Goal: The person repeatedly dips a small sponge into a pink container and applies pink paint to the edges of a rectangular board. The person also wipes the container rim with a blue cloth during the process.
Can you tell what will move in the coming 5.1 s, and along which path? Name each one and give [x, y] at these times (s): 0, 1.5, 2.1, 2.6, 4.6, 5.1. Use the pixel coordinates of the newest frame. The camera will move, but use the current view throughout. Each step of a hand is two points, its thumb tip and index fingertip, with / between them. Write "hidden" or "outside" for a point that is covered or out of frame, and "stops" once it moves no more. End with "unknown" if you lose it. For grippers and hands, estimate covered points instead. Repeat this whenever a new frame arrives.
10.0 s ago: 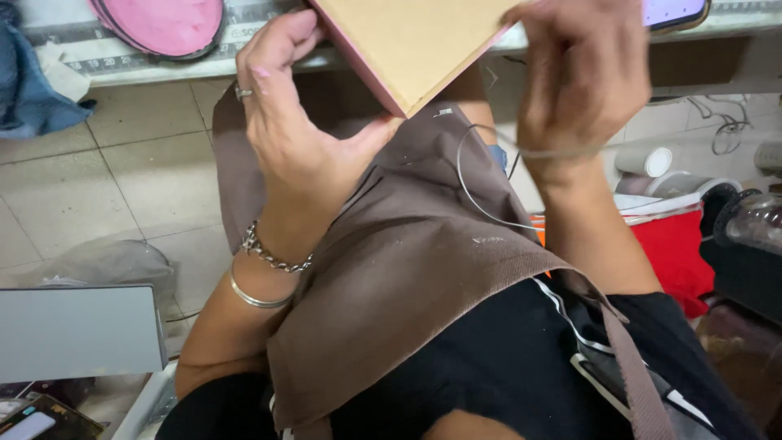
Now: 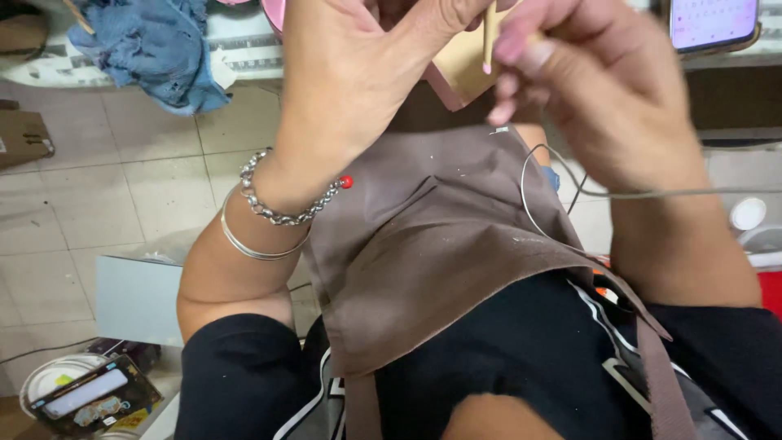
wooden board with pink edges: [462, 67] [462, 67] [462, 67] [462, 67] [501, 37] [512, 62]
small paint sponge: [513, 46] [502, 82] [484, 120] [522, 116] hidden [667, 74]
thin wooden stick: [490, 37] hidden [268, 80] hidden [267, 64] [267, 64]
left hand: outside/[429, 43] [416, 11]/[383, 40] [277, 78]/[273, 86] [303, 69]/[284, 63] [457, 120]/[455, 102] [475, 117]/[461, 83]
right hand: [515, 38]/[512, 49] [508, 81]/[506, 71] [486, 123]/[487, 110] [526, 123]/[544, 115] [712, 70]/[732, 87] [670, 75]/[713, 46]

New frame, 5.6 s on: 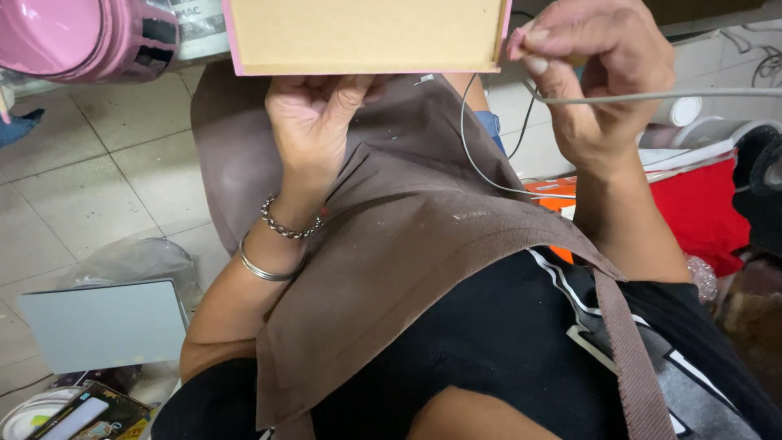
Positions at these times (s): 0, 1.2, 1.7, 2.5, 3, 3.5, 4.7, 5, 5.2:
wooden board with pink edges: [367, 31] [369, 28] [366, 30] [400, 47] [413, 39] [421, 38] [440, 60] [418, 61] [412, 68]
small paint sponge: [520, 43] [514, 60] [541, 33] [534, 57] [748, 44] [598, 58] [617, 57] [612, 63] hidden
left hand: [366, 75]/[350, 48] [366, 81]/[336, 37] [317, 87]/[295, 37] [375, 108]/[332, 73] [400, 98]/[368, 63] [306, 84]/[335, 23] [379, 71]/[379, 17] [378, 88]/[359, 33] [378, 94]/[348, 35]
right hand: [526, 48]/[540, 43] [527, 64]/[511, 67] [555, 19]/[559, 34] [559, 48]/[544, 54] [751, 56]/[737, 47] [600, 63]/[614, 59] [619, 54]/[610, 42] [606, 53]/[601, 60] [594, 48]/[585, 70]

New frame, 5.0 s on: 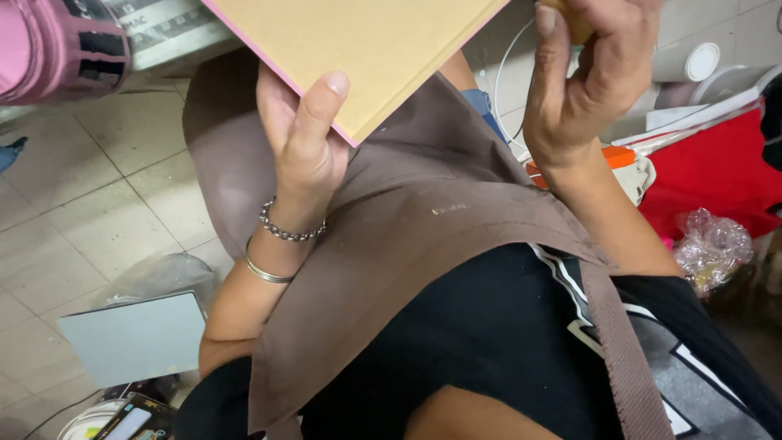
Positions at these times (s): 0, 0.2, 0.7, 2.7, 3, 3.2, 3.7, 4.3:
wooden board with pink edges: [357, 43] [356, 51] [348, 51] [336, 39] [337, 38] [338, 41] [333, 7] outside
small paint sponge: [569, 17] hidden hidden hidden hidden hidden outside [471, 37]
left hand: [335, 78]/[309, 24] [338, 84]/[301, 29] [337, 84]/[298, 37] [334, 83]/[298, 34] [334, 81]/[303, 32] [332, 81]/[301, 36] [335, 85]/[301, 39] [337, 79]/[314, 31]
right hand: [561, 7]/[559, 16] [552, 4]/[548, 29] [536, 19]/[525, 21] unknown

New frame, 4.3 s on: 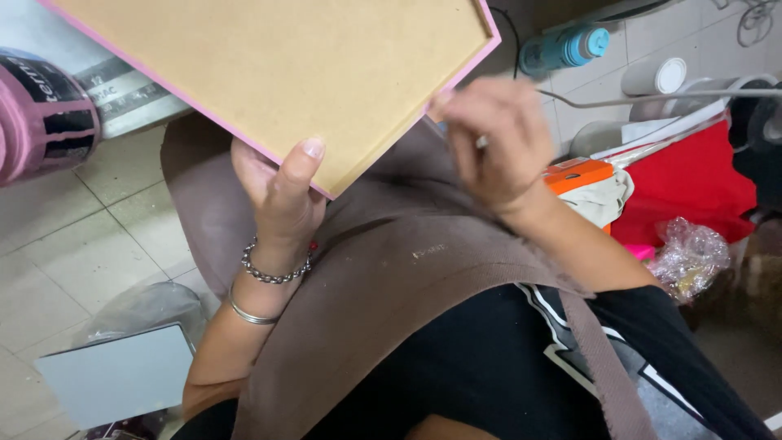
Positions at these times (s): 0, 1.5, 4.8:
wooden board with pink edges: [299, 61] [341, 133] [326, 69]
small paint sponge: [440, 103] [387, 157] [499, 24]
left hand: [313, 143]/[288, 96] [313, 148]/[292, 120] [316, 143]/[282, 104]
right hand: [461, 97]/[445, 101] [399, 160]/[389, 158] outside/[509, 16]

